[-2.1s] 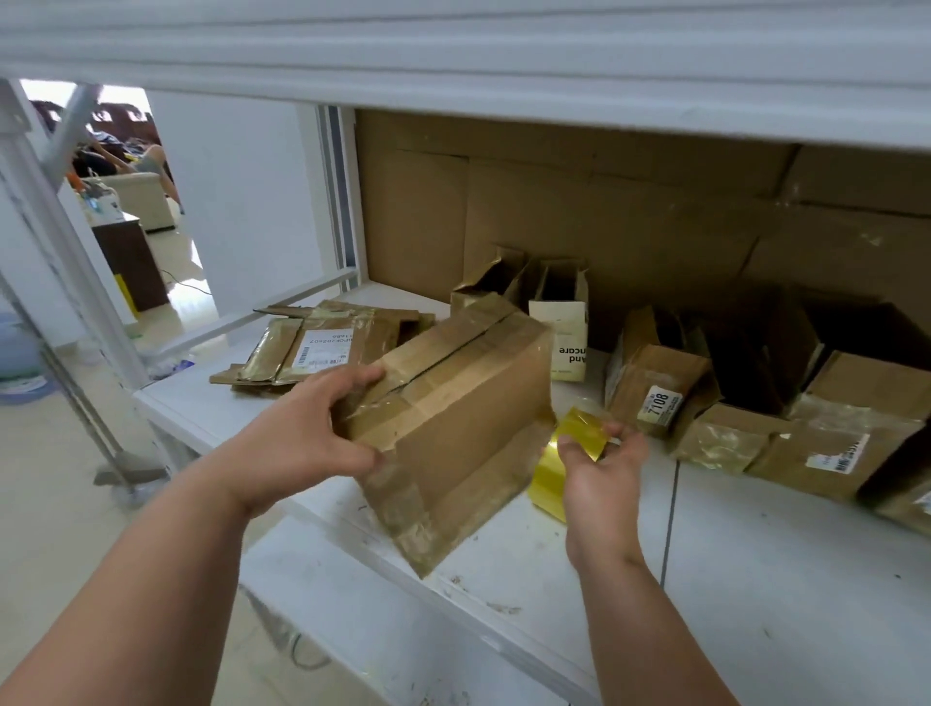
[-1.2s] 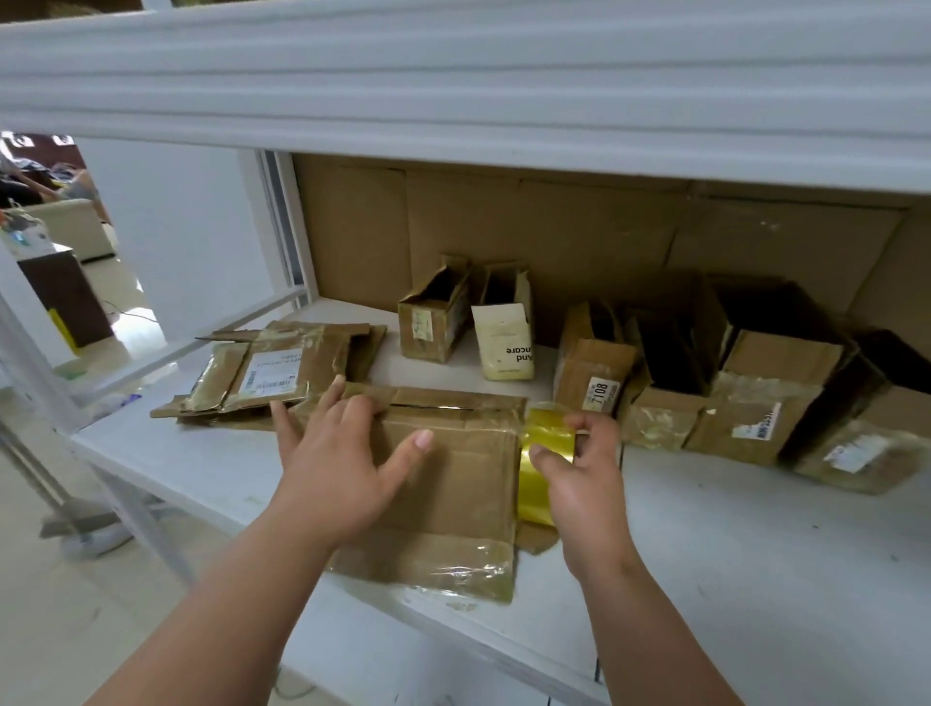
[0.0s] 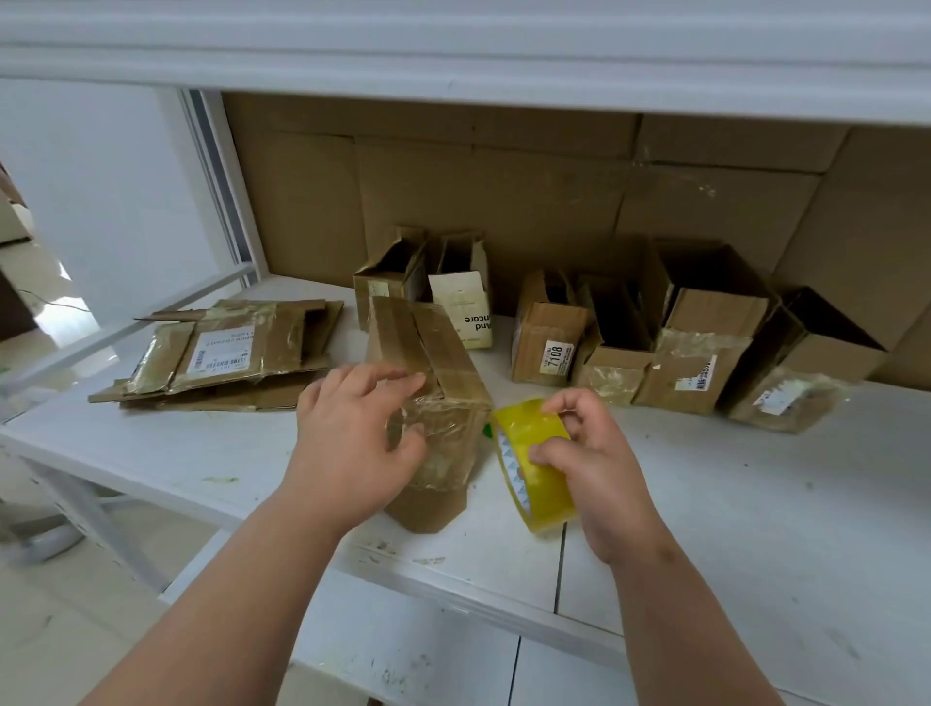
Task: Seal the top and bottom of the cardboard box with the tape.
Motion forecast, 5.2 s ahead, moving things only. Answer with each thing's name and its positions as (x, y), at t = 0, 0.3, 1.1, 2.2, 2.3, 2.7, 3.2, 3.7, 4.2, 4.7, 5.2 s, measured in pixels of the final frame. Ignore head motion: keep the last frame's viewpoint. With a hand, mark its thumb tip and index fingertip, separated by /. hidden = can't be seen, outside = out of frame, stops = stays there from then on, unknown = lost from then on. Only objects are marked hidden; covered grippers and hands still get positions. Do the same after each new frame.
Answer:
narrow cardboard box with white shipping label: (426, 400) (418, 387) (452, 381) (452, 381) (452, 381) (452, 381) (450, 378) (432, 383) (423, 385) (422, 385) (421, 377)
roll of yellowish packing tape: (532, 464) (510, 487) (511, 451) (557, 418) (551, 427) (520, 440) (515, 444) (493, 448) (483, 468) (496, 453) (481, 461)
left hand: (421, 422)/(422, 381) (514, 430)/(494, 405) (434, 374)/(430, 395) (364, 381)/(374, 393) (361, 395)/(368, 410) (354, 415)/(351, 436) (374, 398)/(379, 399) (392, 415)/(358, 416) (374, 417)/(370, 429) (399, 417)/(367, 437) (409, 403)/(351, 378)
right hand: (531, 456)/(537, 418) (502, 480)/(495, 432) (551, 449)/(517, 426) (522, 381)/(525, 385) (514, 391)/(524, 397) (477, 405)/(482, 408) (481, 397)/(482, 408) (435, 418)/(480, 409) (422, 408)/(471, 407) (448, 422)/(475, 413) (446, 414)/(466, 412)

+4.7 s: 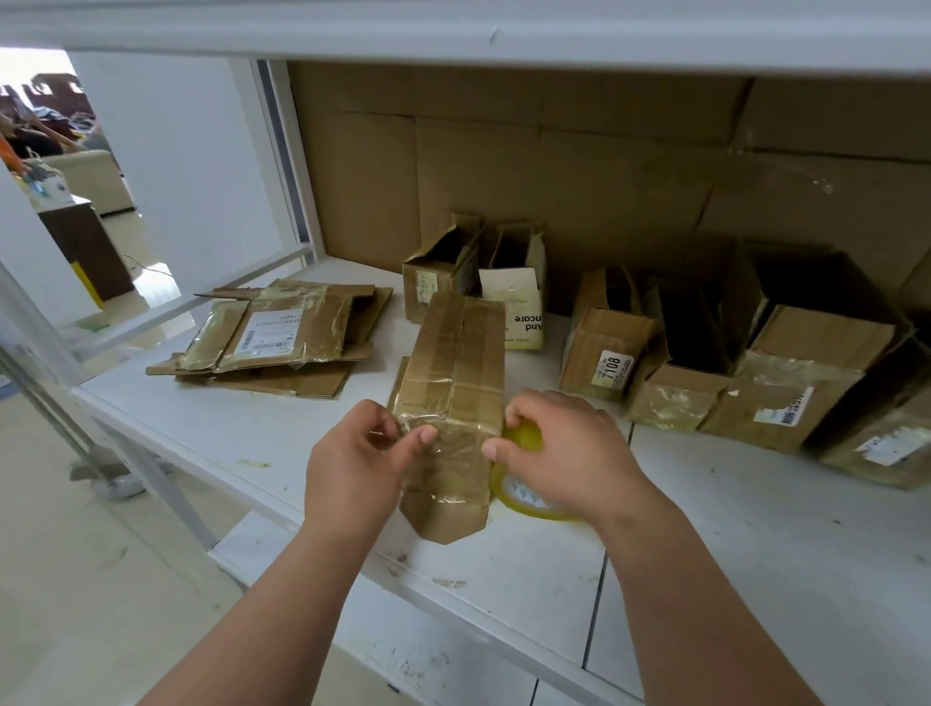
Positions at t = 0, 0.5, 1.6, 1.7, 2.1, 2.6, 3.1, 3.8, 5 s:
narrow cardboard box with white shipping label: (452, 402) (452, 393) (466, 380) (468, 382) (471, 386) (476, 377) (478, 379) (467, 370) (466, 375)
roll of yellowish packing tape: (532, 477) (515, 485) (462, 508) (466, 512) (475, 528) (467, 516) (473, 521) stops
small green utility knife: (517, 436) (517, 436) (517, 436) (517, 436) (517, 436) (515, 438) (534, 462) (473, 425) (507, 466)
left hand: (431, 425)/(395, 444) (442, 412)/(385, 378) (422, 415)/(389, 358) (424, 416)/(405, 373) (421, 413)/(408, 382) (425, 435)/(398, 368) (431, 439)/(394, 368) (441, 441)/(391, 367) (438, 442)/(391, 365)
right hand: (482, 437)/(513, 430) (480, 428)/(503, 428) (482, 508)/(456, 487) (485, 508)/(460, 490) (491, 495)/(471, 498) (489, 451)/(493, 441) (550, 473)/(549, 456) (474, 422)/(452, 416) (485, 424)/(478, 437)

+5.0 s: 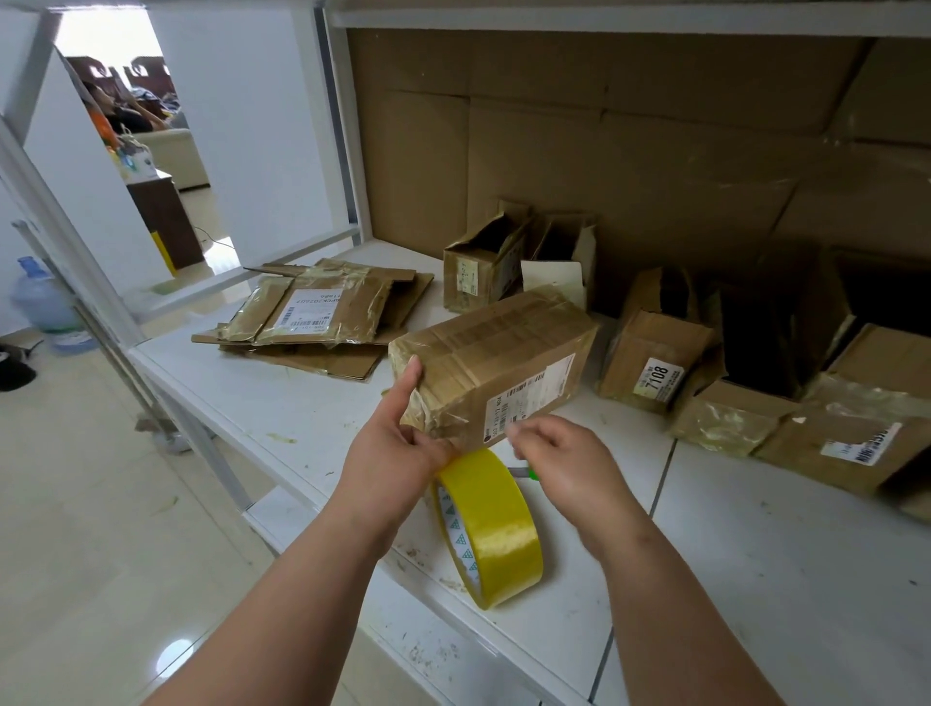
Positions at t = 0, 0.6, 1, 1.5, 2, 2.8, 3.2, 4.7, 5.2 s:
narrow cardboard box with white shipping label: (493, 371) (489, 368) (492, 363) (487, 368) (479, 370) (478, 361) (478, 361) (476, 362) (439, 299)
roll of yellowish packing tape: (487, 527) (490, 531) (492, 530) (495, 534) (499, 545) (499, 544) (495, 546) (543, 547) (549, 530)
small green utility knife: (528, 473) (596, 472) (601, 471) hidden hidden hidden hidden (524, 468) (565, 463)
left hand: (458, 438)/(418, 353) (410, 393)/(390, 330) (449, 419)/(440, 366) (435, 398)/(446, 348) (413, 402)/(445, 357) (473, 445)/(460, 436) (464, 441)/(472, 452) (434, 395)/(421, 338) (305, 317)/(315, 271)
right hand: (511, 424)/(502, 438) (463, 448)/(470, 449) (480, 447)/(475, 450) (482, 447)/(482, 451) (473, 460)/(477, 457) (478, 448)/(477, 451) (477, 445)/(470, 455) (524, 455)/(527, 447) (541, 346)/(614, 303)

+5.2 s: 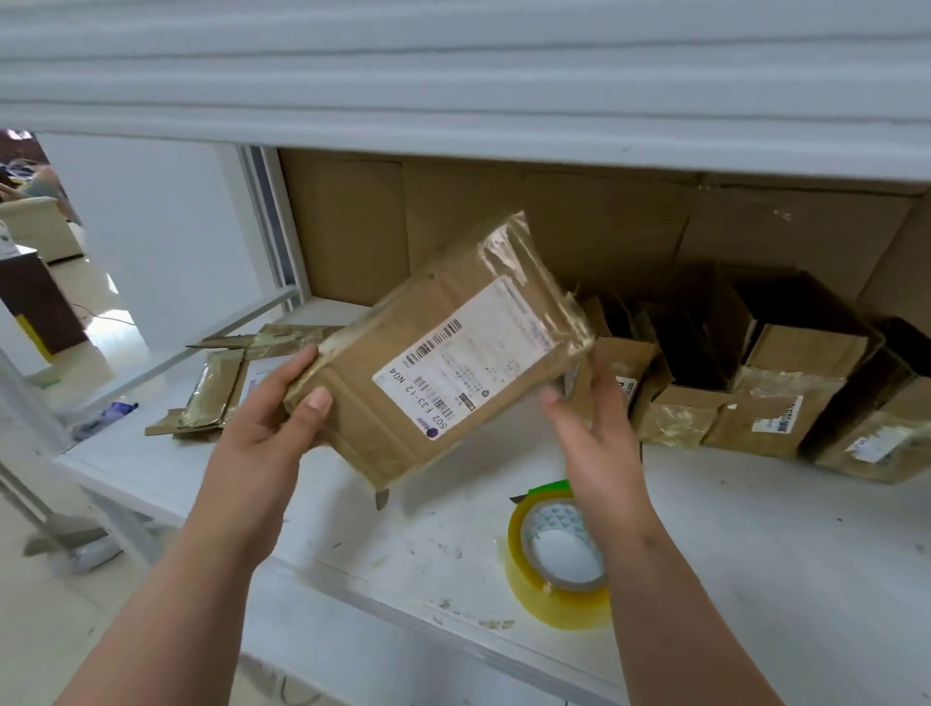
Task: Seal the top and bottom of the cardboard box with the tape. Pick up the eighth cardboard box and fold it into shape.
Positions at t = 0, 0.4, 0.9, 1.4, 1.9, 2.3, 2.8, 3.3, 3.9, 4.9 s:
narrow cardboard box with white shipping label: (441, 354) (479, 368) (666, 442) outside outside outside outside outside outside hidden
left hand: (323, 391)/(317, 345) (343, 386)/(342, 381) (490, 376)/(492, 331) (865, 465)/(863, 433) outside outside outside outside outside (305, 470)/(306, 411)
right hand: (541, 383)/(589, 336) (554, 427)/(636, 371) (844, 513)/(862, 478) outside outside outside outside outside outside (356, 465)/(358, 411)

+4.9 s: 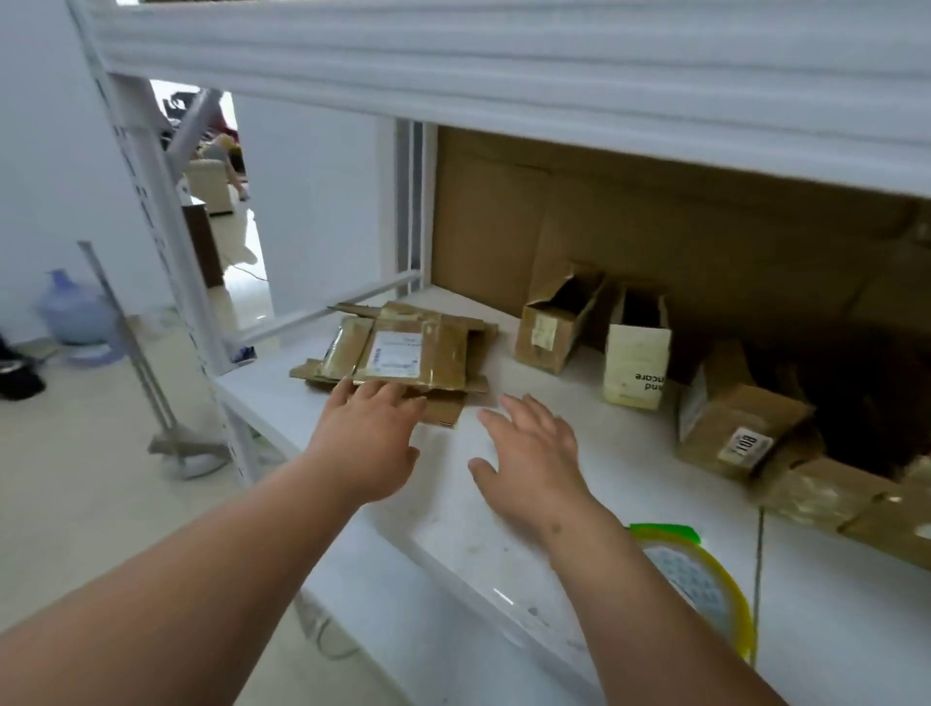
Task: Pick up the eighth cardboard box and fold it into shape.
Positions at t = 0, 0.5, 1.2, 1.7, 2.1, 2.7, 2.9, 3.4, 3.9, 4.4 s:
cardboard box with black B+B logo: (393, 352) (399, 369) (407, 285) (492, 366) (520, 401) (508, 418) (496, 417) (484, 426) (464, 430) (465, 440)
left hand: (425, 441)/(433, 388) (378, 377)/(394, 339) (321, 299)/(339, 274) (334, 330)/(355, 317) (384, 374)/(399, 326) (363, 303)/(408, 313) (335, 280)/(386, 277) (382, 346)/(402, 338) (365, 343)/(376, 352) (381, 363)/(358, 335)
right hand: (471, 449)/(478, 399) (436, 393)/(443, 354) (403, 397)/(446, 327) (513, 378)/(585, 376) (564, 425)/(634, 394) (548, 440)/(625, 388) (523, 435)/(605, 379) (487, 424)/(523, 387) (463, 407)/(477, 395) (472, 417)/(549, 368)

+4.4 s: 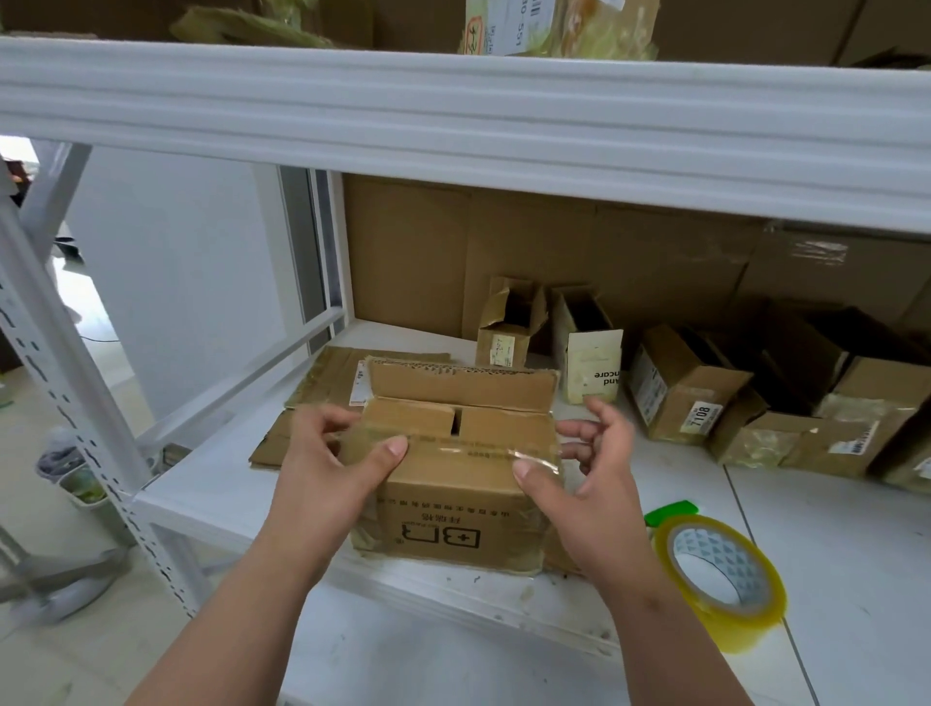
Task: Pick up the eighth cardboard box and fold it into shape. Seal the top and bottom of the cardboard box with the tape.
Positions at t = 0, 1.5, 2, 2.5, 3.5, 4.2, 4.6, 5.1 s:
roll of yellowish packing tape: (719, 579) (719, 579) (719, 579) (719, 579) (648, 467) (533, 386) (504, 399) (453, 402)
cardboard box with black B+B logo: (454, 477) (516, 471) (491, 469) (492, 468) (503, 473) (469, 502) stops
left hand: (402, 433)/(359, 407) (494, 418)/(471, 376) (475, 427)/(448, 372) (477, 420)/(445, 379) (493, 423)/(487, 401) (478, 438)/(474, 409) (433, 396)/(436, 411) (373, 367)/(379, 391)
right hand: (518, 466)/(576, 397) (562, 474)/(578, 396) (536, 474)/(552, 404) (573, 462)/(607, 396) (650, 479)/(677, 422) (481, 434)/(480, 376) (471, 424)/(483, 376) (432, 437)/(472, 422)

